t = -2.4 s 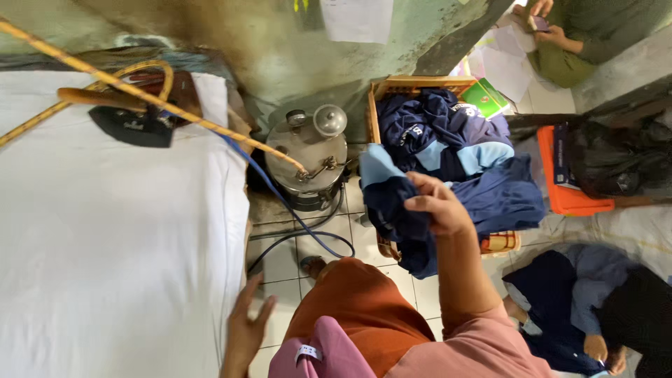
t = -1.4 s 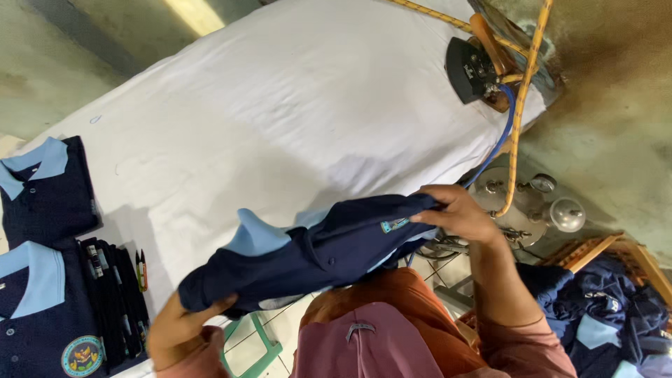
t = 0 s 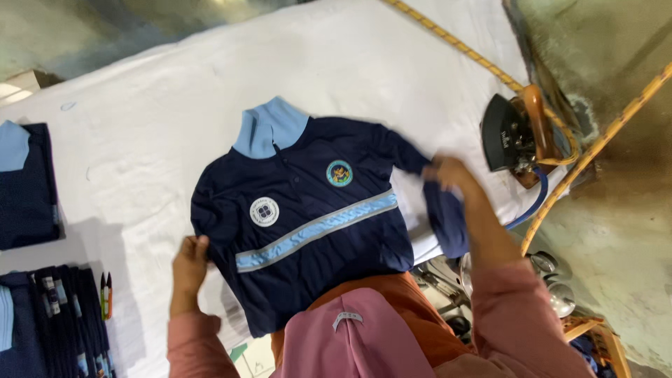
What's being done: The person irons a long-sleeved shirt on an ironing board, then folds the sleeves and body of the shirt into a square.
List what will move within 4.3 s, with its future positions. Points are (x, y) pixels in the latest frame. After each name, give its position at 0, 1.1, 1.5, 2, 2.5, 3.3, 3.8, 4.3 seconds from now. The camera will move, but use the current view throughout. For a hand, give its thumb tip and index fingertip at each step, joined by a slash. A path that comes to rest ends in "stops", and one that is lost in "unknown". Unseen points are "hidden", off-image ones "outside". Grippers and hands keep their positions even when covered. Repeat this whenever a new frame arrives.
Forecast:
navy long-sleeved polo shirt: (315, 218) (289, 216) (295, 207) (297, 203) (290, 227) (284, 224) (291, 216) (294, 215)
right hand: (423, 170)/(431, 171) (421, 111)/(432, 107) (389, 131)/(395, 114) (386, 267)/(399, 257) (411, 279)/(410, 258) (415, 290)/(421, 286) (364, 186)/(378, 186) (390, 181)/(401, 183)

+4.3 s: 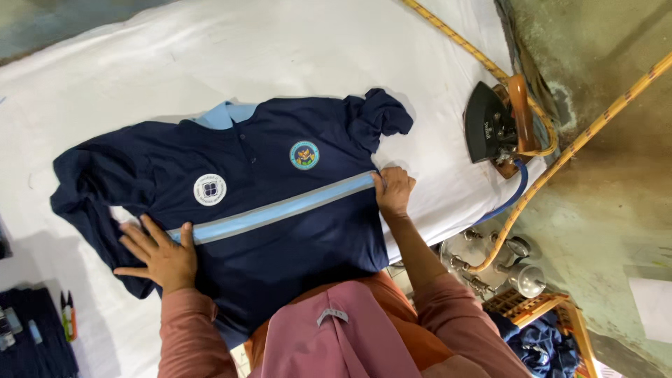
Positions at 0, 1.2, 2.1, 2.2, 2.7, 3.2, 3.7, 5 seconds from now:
navy long-sleeved polo shirt: (271, 212) (270, 214) (256, 216) stops
black steam iron with wooden handle: (496, 122) (496, 122) (496, 122) (496, 122) (496, 122) (467, 130) (378, 190) (192, 237)
left hand: (189, 223)/(141, 217) (176, 226)/(148, 235) (354, 194)/(358, 177) (353, 195)/(357, 176) (355, 202)/(355, 176) (359, 206)/(356, 175) (252, 206)/(235, 182) (90, 257)/(107, 248)
right hand: (370, 174)/(382, 176) (345, 194)/(359, 164) (349, 195)/(358, 162) (349, 197)/(358, 162) (496, 128)/(537, 105) (470, 144)/(494, 107) (394, 198)/(380, 181) (197, 239)/(191, 236)

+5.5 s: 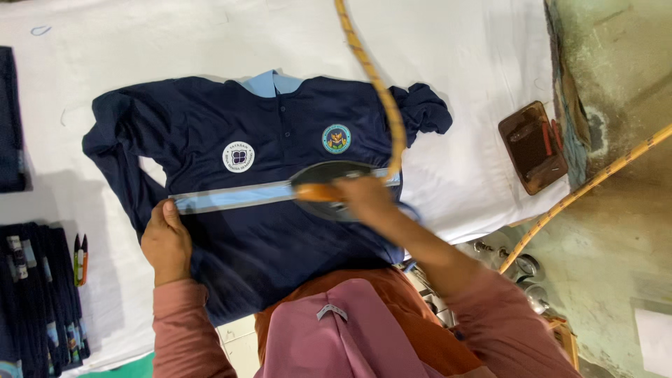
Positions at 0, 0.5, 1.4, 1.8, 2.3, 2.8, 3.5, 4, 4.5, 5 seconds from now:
navy long-sleeved polo shirt: (284, 197) (283, 199) (289, 198) (289, 198) (290, 196) (316, 249) (312, 239) (327, 252) (325, 257) (318, 255)
black steam iron with wooden handle: (334, 191) (408, 189) (534, 148) (543, 153) (535, 150) stops
left hand: (169, 202)/(169, 203) (188, 225)/(169, 201) (245, 195)/(248, 193) (131, 319)/(126, 328) (183, 242)/(170, 249) (218, 315)/(207, 320) (284, 212)/(290, 172) (309, 195)/(313, 189) (299, 194)/(302, 173) (285, 224)/(285, 202)
right hand: (347, 194)/(340, 192) (428, 198)/(423, 189) (541, 154)/(599, 130) (552, 141)/(606, 127) (382, 197)/(393, 196) (406, 206)/(412, 194) (343, 179)/(340, 173) (367, 197)/(360, 192) (367, 232)/(361, 207) (325, 176)/(320, 170)

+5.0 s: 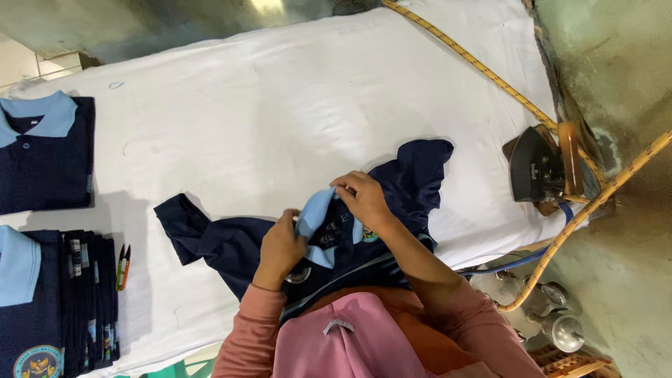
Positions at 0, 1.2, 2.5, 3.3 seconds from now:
navy long-sleeved polo shirt: (331, 262) (328, 262) (331, 259) (324, 292)
left hand: (302, 234)/(302, 215) (301, 230)/(280, 212) (204, 261)/(195, 262) (228, 315)/(223, 308)
right hand: (337, 189)/(333, 184) (335, 194)/(332, 179) (371, 187)/(366, 177) (416, 243)/(404, 234)

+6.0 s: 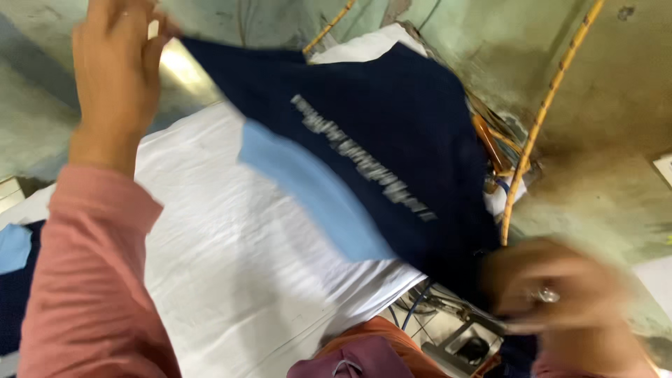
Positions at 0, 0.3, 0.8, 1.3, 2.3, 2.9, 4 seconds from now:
navy long-sleeved polo shirt: (378, 152) (323, 194) (291, 214) (284, 210) (295, 214) (299, 202) (297, 213)
left hand: (155, 36)/(166, 34) (147, 154)/(155, 154) (155, 229)/(155, 210) (327, 303)/(322, 291) outside outside (155, 300)/(155, 302)
right hand: (451, 302)/(445, 296) (291, 344)/(285, 336) (233, 356)/(221, 346) (444, 223)/(445, 213) (407, 221)/(414, 195) (407, 218)/(414, 193) (349, 210)/(346, 187)

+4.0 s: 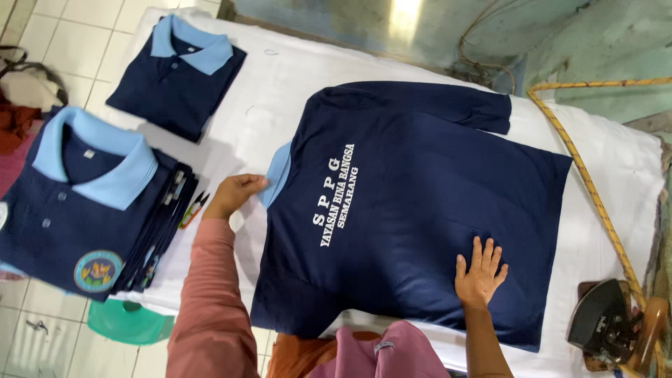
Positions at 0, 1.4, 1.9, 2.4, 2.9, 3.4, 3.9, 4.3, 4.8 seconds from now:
navy long-sleeved polo shirt: (415, 215) (401, 192) (416, 197) (408, 190) (421, 190) (414, 191) (418, 205) (413, 213) (410, 209)
left hand: (270, 178)/(265, 178) (319, 86)/(312, 77) (340, 77)/(319, 73) (331, 66)/(322, 60) (352, 180)/(341, 156) (367, 245)/(352, 215) (364, 269)/(347, 232) (333, 244)/(329, 223) (264, 188)/(255, 186)
right hand: (460, 256)/(477, 237) (507, 60)/(525, 48) (565, 160)/(567, 170) (565, 149)/(575, 161) (540, 220)/(557, 209) (547, 326)/(550, 341) (536, 338)/(553, 333) (516, 306)/(538, 303) (514, 261)/(536, 250)

